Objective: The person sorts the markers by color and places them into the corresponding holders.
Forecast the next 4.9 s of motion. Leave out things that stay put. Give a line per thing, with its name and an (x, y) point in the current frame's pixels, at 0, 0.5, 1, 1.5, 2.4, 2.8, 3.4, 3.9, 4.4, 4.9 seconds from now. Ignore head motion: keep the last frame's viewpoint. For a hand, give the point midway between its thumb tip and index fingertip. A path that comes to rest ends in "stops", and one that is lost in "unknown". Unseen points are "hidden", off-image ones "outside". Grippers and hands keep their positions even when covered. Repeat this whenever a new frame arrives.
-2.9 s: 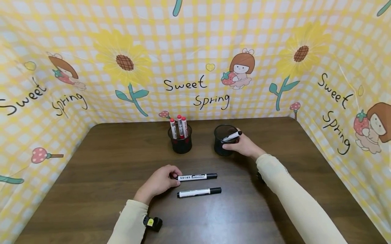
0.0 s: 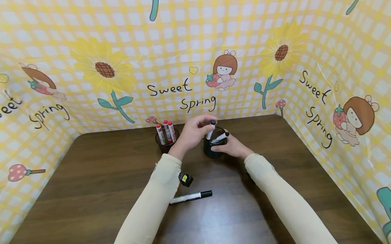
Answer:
white marker with black cap: (210, 134) (217, 140) (220, 139) stops
white marker with black cap: (191, 197) (191, 197) (191, 197) (191, 197) (191, 197) (191, 197) (191, 194) (186, 188) (187, 177) (193, 146)
left hand: (209, 123) (216, 134) (214, 137) (188, 165) (168, 200) (169, 202) (168, 196) (166, 180) (170, 167) (186, 135)

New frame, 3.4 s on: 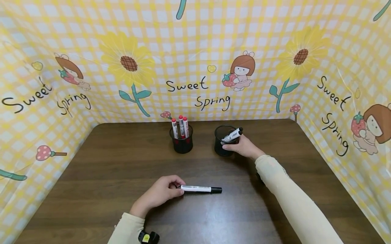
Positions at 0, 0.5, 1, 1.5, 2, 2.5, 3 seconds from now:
white marker with black cap: (200, 189) (195, 182) (197, 172) (206, 142) (219, 119) (228, 128) hidden
left hand: (178, 188) (178, 173) (183, 160) (200, 130) (217, 107) (230, 117) unknown

